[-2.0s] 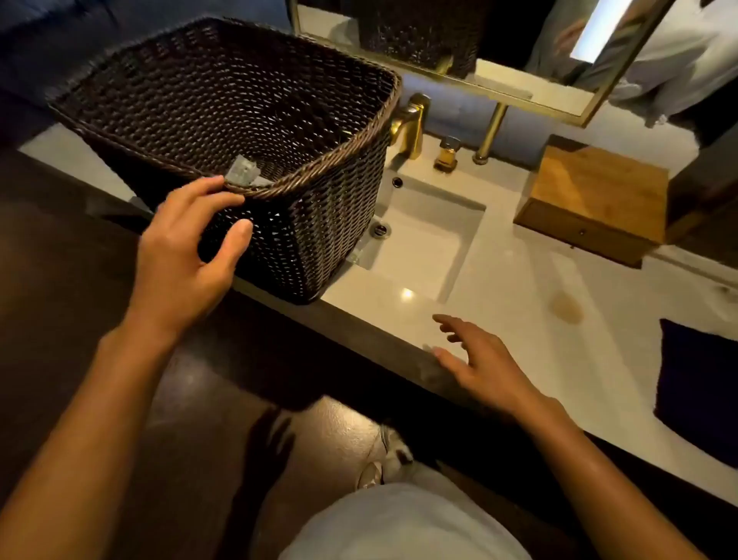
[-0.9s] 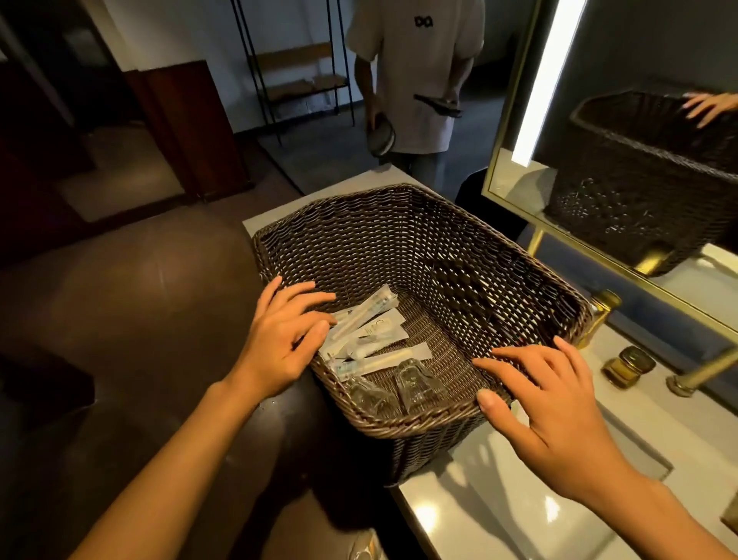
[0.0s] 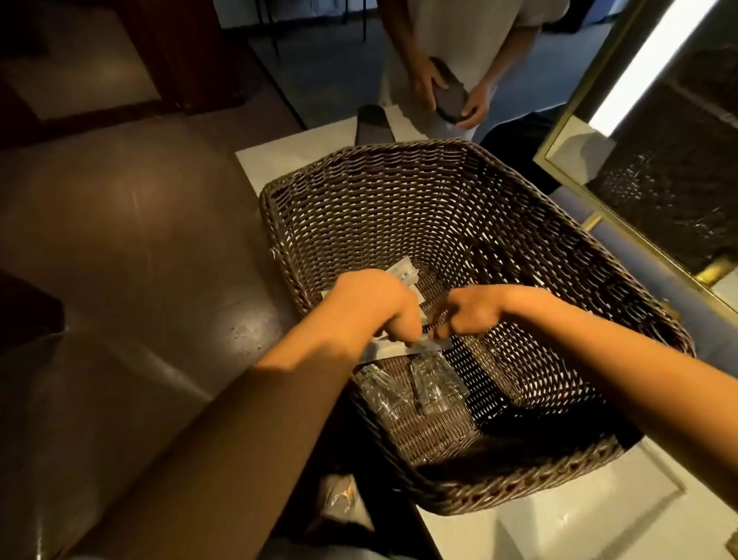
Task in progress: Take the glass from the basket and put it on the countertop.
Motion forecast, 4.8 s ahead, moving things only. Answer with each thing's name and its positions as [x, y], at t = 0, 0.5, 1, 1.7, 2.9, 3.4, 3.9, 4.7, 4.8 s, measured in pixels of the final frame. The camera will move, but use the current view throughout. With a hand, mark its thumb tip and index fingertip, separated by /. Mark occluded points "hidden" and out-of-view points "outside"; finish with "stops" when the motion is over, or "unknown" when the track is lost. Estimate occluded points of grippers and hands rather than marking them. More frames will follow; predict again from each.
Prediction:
clear drinking glass: [385, 394] [392, 399] [399, 404] [427, 325] outside hidden outside outside outside
clear drinking glass: [436, 382] [444, 373] [453, 363] [527, 300] outside hidden hidden outside outside

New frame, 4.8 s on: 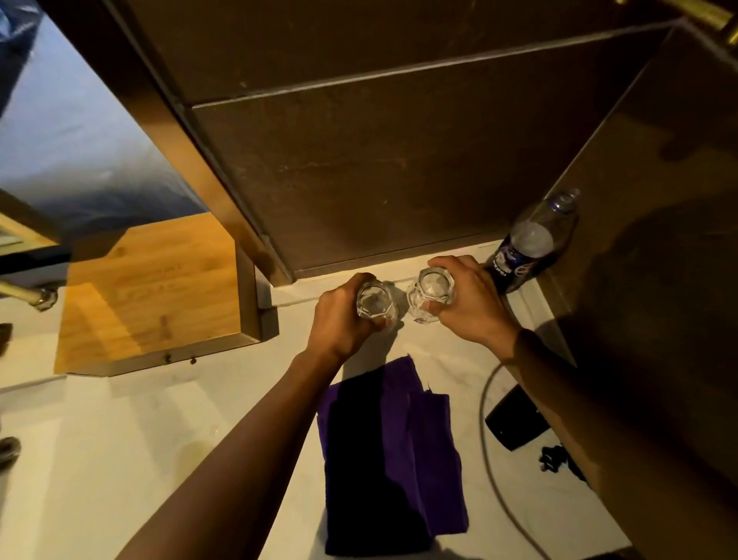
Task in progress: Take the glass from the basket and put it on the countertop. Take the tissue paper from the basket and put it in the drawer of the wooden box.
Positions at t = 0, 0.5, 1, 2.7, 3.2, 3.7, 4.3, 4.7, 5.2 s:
clear drinking glass: [377, 304] [374, 301] [378, 300] [326, 371] hidden hidden hidden hidden hidden
clear drinking glass: [431, 293] [427, 292] [428, 293] [370, 383] hidden hidden hidden hidden hidden
left hand: [391, 321]/[375, 279] [386, 320]/[371, 275] [387, 321]/[370, 264] outside outside outside unknown
right hand: [429, 308]/[432, 264] [424, 306]/[429, 262] [424, 306]/[428, 260] outside outside outside outside outside outside

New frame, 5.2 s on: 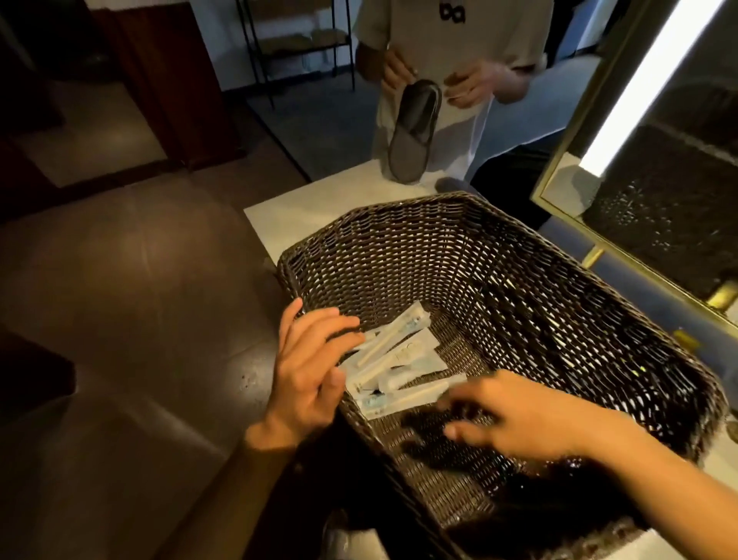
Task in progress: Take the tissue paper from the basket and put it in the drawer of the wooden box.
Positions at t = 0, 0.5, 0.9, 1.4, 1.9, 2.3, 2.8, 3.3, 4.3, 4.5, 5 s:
bunch of white tissue packets: [398, 360] [398, 360] [391, 355] [400, 356] [393, 346] [394, 347] [397, 344] [394, 336] [401, 334] [400, 347] [470, 344]
left hand: [331, 350]/[360, 330] [340, 349]/[361, 328] [340, 345]/[359, 326] [343, 341]/[358, 328] [341, 341]/[360, 327] [343, 339]/[360, 328] [341, 339]/[359, 327] [338, 342]/[358, 327] [339, 346]/[359, 324] [340, 340]/[359, 324] [346, 336]/[357, 329]
right hand: [449, 435]/[435, 409] [408, 410]/[392, 378] [415, 425]/[399, 404] [396, 408]/[384, 379] [393, 352]/[388, 341] [386, 387]/[377, 355] [395, 379]/[369, 354] [379, 362]/[374, 340] [390, 356]/[387, 341] [398, 372]/[400, 358] [454, 368]/[444, 337]

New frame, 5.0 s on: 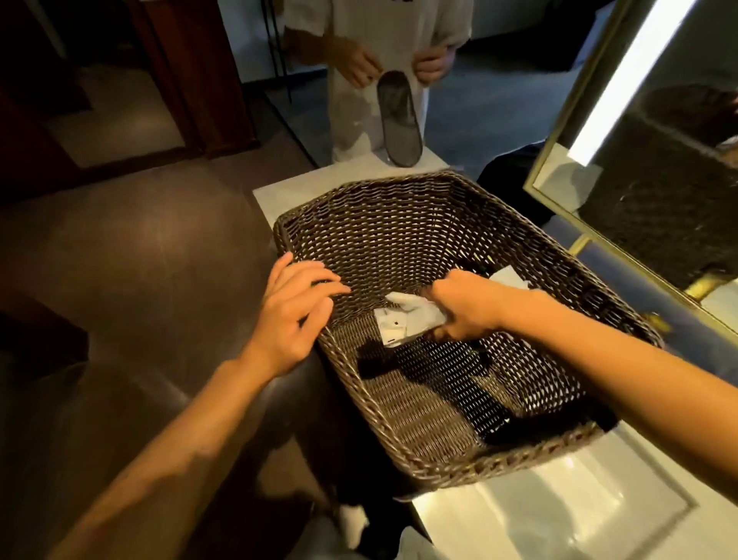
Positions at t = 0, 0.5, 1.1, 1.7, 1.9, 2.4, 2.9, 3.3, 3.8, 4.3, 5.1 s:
bunch of white tissue packets: [444, 308] [561, 377] [574, 373] [701, 487] outside outside outside outside outside outside outside
left hand: [328, 290]/[342, 290] [330, 298]/[337, 290] [511, 559]/[522, 448] outside/[537, 448] outside/[703, 541] outside outside outside outside outside outside
right hand: [432, 335]/[425, 307] [526, 397]/[535, 374] [545, 387]/[562, 367] [689, 520]/[699, 480] outside outside outside outside outside outside outside

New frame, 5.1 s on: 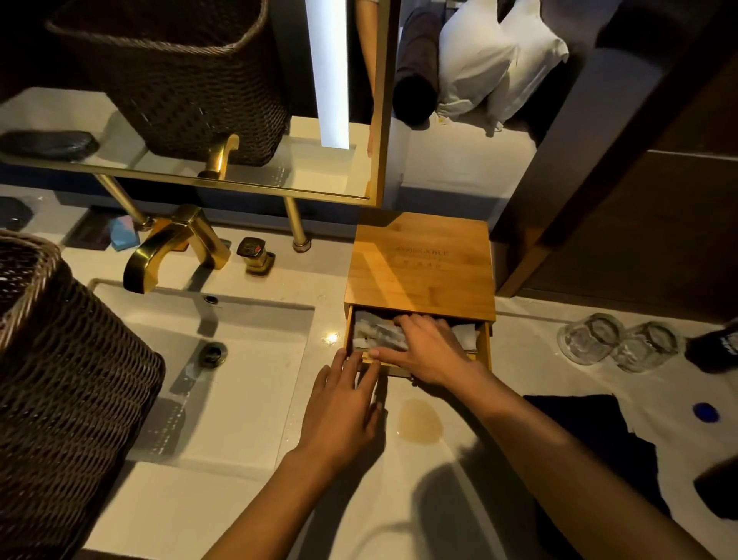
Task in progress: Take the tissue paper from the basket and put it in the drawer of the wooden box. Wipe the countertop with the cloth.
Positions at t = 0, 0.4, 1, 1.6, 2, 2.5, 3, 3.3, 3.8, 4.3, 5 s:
wooden box drawer: [417, 346] [417, 346] [417, 346] [417, 346] [417, 346] [417, 346] [416, 348] [417, 345] [417, 327] [420, 321] [418, 319]
left hand: [382, 400]/[380, 353] [403, 361]/[400, 346] [411, 363]/[402, 348] [411, 356]/[404, 331] [413, 357]/[401, 326] [402, 275]/[397, 249] [409, 266]/[408, 236] [409, 265]/[409, 236] [408, 265]/[407, 236] [407, 266]/[407, 236] [378, 334]/[372, 298]
right hand: [373, 347]/[393, 327] [408, 377]/[416, 342] [415, 352]/[418, 346] [402, 330]/[409, 316] [413, 351]/[424, 325] [432, 374]/[431, 390] [405, 378]/[400, 383] [406, 367]/[401, 375] [408, 337]/[403, 345] [408, 323]/[402, 326] [524, 388]/[521, 381]

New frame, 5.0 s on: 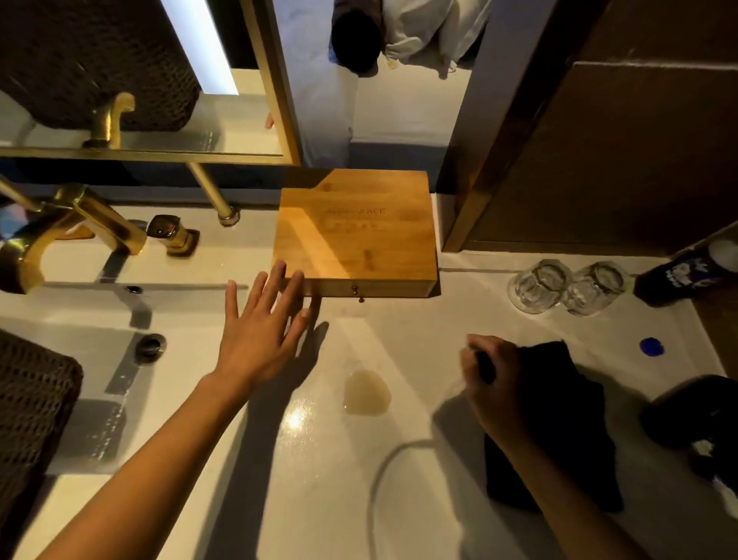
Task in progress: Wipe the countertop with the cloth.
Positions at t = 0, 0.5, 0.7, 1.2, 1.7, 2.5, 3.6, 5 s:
purple cloth: [551, 425] [548, 432] [544, 438] [489, 450] [403, 397] [438, 393] [358, 406] [456, 455]
left hand: [306, 311]/[299, 271] [258, 480]/[253, 428] [263, 504]/[248, 447] [263, 502]/[249, 449] [262, 499]/[248, 446] [259, 497]/[243, 446] [252, 494]/[234, 445] [220, 490]/[211, 444]
right hand: [465, 349]/[466, 341] [511, 409]/[536, 378] [506, 414]/[535, 379] [454, 419]/[479, 383] [368, 380]/[379, 339] [405, 374]/[419, 335] [323, 402]/[329, 356] [435, 450]/[440, 400]

